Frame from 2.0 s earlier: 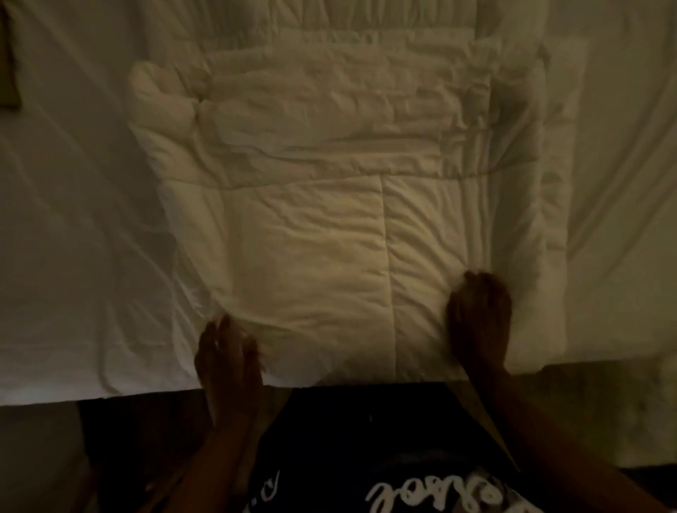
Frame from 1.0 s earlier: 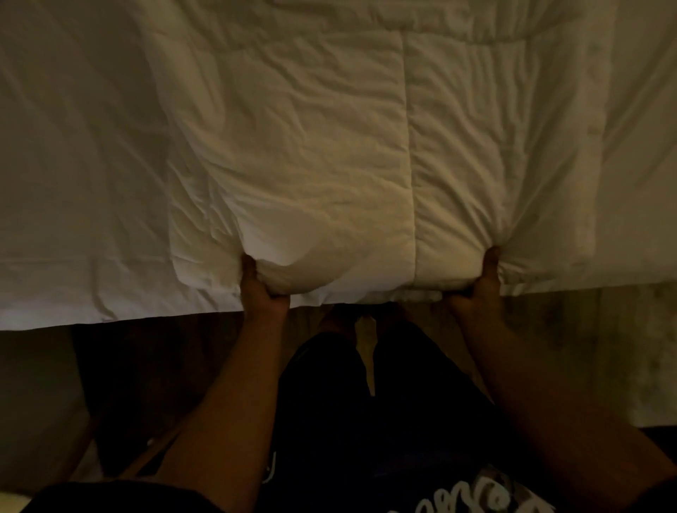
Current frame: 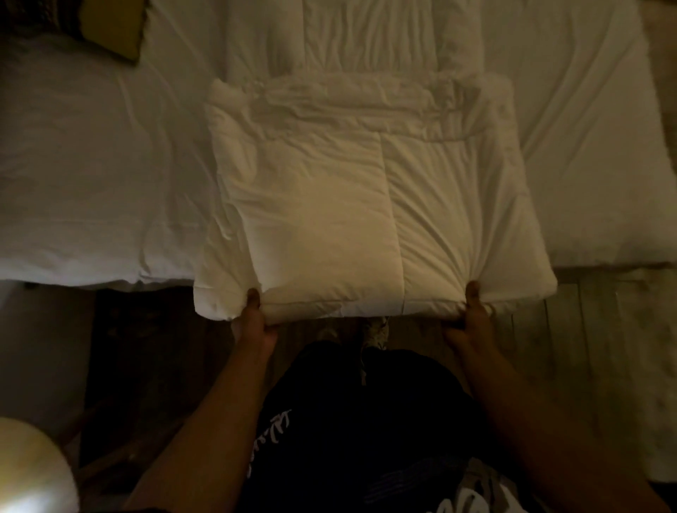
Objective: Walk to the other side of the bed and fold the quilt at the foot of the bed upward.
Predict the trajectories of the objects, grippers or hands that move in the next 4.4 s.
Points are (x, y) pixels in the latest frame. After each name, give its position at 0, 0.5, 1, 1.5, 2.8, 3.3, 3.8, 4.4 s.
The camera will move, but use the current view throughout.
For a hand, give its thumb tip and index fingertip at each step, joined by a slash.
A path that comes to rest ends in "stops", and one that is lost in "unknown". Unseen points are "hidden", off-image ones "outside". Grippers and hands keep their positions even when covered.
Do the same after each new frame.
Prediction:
white quilt: (365, 164) (353, 226) (364, 289) (363, 339) (351, 218) (357, 141) (352, 88) (352, 104)
left hand: (259, 288)/(254, 292) (238, 357)/(230, 354) (241, 447)/(235, 437) (235, 511)/(234, 496) (210, 247)/(207, 252) (230, 66)/(219, 87) outside (271, 28)/(258, 5)
right hand: (474, 275)/(464, 291) (464, 370)/(461, 367) (484, 461)/(479, 448) outside (474, 264)/(466, 261) unknown

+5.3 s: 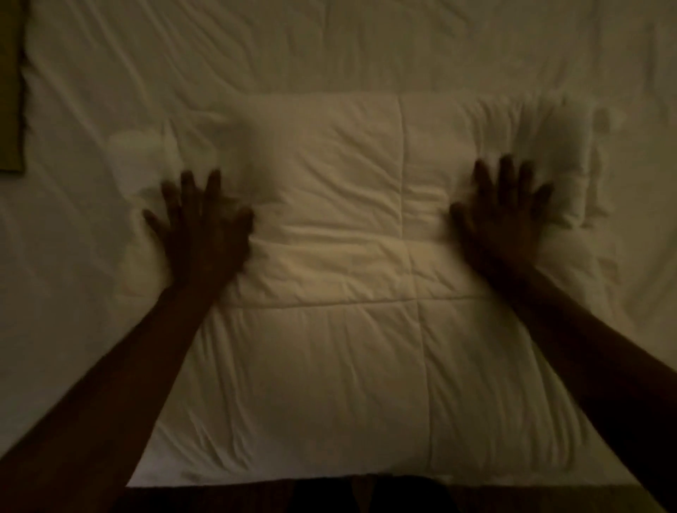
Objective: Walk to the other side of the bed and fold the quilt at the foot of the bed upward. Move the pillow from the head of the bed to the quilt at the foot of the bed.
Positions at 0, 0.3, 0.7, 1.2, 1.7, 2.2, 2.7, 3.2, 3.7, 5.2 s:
yellow pillow with patterned stripe: (11, 85) (11, 85) (11, 85) (11, 85) (11, 85) (11, 85) (11, 85) (11, 85) (11, 85) outside
left hand: (254, 228)/(226, 187) (263, 343)/(228, 299) (277, 321)/(242, 286) (259, 353)/(226, 317) outside/(237, 462) outside outside outside outside outside
right hand: (459, 216)/(483, 176) (489, 309)/(514, 268) (468, 295)/(493, 262) (473, 315)/(498, 278) (450, 480)/(478, 423) outside outside outside outside outside

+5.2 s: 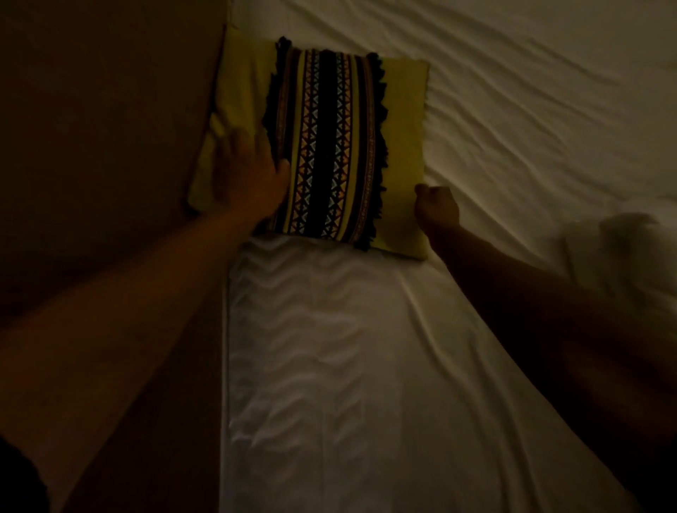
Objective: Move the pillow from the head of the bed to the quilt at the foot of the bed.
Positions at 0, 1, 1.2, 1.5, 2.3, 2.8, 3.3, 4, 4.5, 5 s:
yellow pillow with patterned stripe: (323, 146) (352, 205) (372, 271) (417, 379) outside outside outside outside outside outside
left hand: (280, 158)/(254, 139) (255, 171)/(255, 187) (275, 242)/(269, 265) (304, 367)/(299, 377) outside outside unknown
right hand: (421, 178)/(426, 193) (459, 183)/(466, 201) (496, 243)/(497, 257) (576, 369)/(574, 365) outside unknown

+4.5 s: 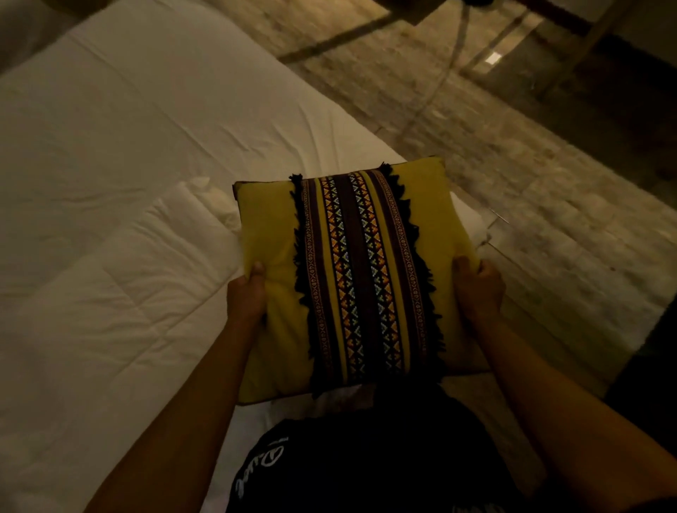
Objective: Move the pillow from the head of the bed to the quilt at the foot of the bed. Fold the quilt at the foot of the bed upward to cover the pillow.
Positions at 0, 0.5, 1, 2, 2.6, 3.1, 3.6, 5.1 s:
white quilt: (111, 333) (111, 333) (111, 333) (111, 333) (111, 333) (111, 333) (111, 333) (136, 343)
yellow pillow with patterned stripe: (362, 277) (376, 244) (369, 243) (380, 216) stops
left hand: (258, 260)/(267, 276) (307, 238)/(305, 259) (318, 256)/(318, 275) (249, 398)/(256, 397) (162, 432)/(159, 429) (119, 375)/(93, 359) (76, 383)/(45, 412) (60, 406)/(84, 427)
right hand: (460, 254)/(465, 273) (453, 178)/(455, 193) (439, 191)/(442, 199) (311, 324)/(317, 303) (230, 330)/(235, 302) (195, 301)/(209, 269) (200, 268)/(247, 243) (215, 267)/(248, 254)

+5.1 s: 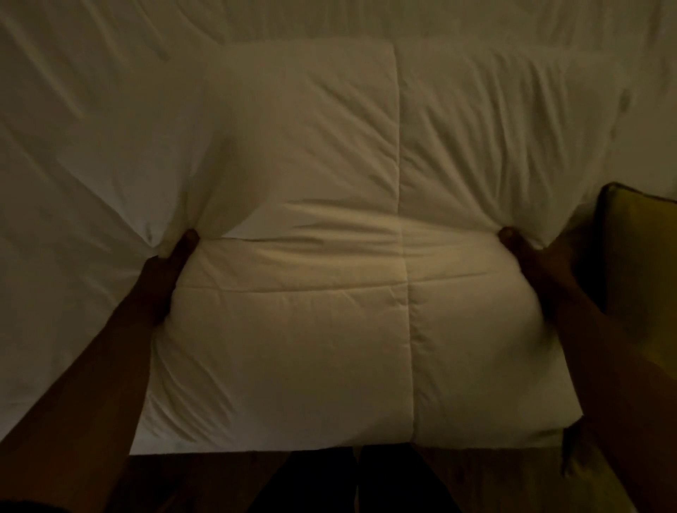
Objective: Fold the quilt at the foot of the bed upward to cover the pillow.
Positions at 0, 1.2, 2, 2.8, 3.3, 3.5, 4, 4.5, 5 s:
white quilt: (354, 254) (273, 396) (27, 428) outside outside outside outside (34, 99) outside
left hand: (190, 228)/(189, 256) outside outside outside outside outside outside outside outside
right hand: (509, 224)/(533, 227) (471, 430)/(515, 345) outside outside unknown

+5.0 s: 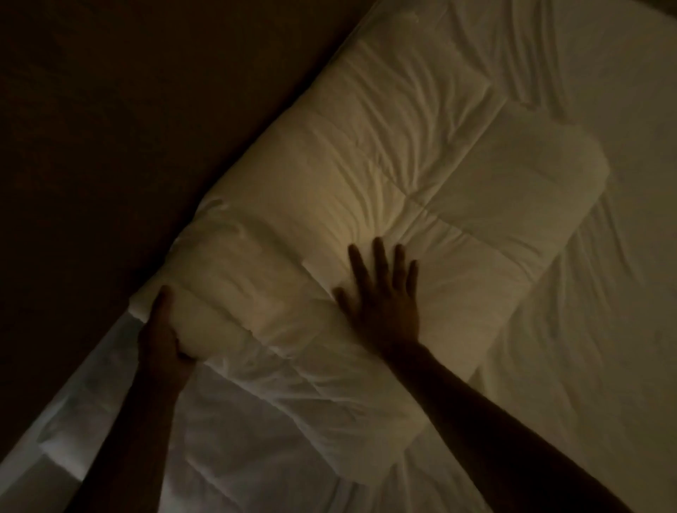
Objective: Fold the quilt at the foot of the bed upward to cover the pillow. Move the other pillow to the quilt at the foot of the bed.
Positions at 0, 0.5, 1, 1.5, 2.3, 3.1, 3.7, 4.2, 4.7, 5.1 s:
white quilt: (376, 238) (365, 229) (365, 229) (365, 229) (365, 229) (365, 229) hidden hidden hidden hidden
left hand: (166, 288)/(172, 284) (153, 340)/(177, 346) outside outside outside outside outside outside outside outside
right hand: (337, 298)/(355, 255) (326, 493)/(329, 423) outside outside outside outside outside outside outside outside

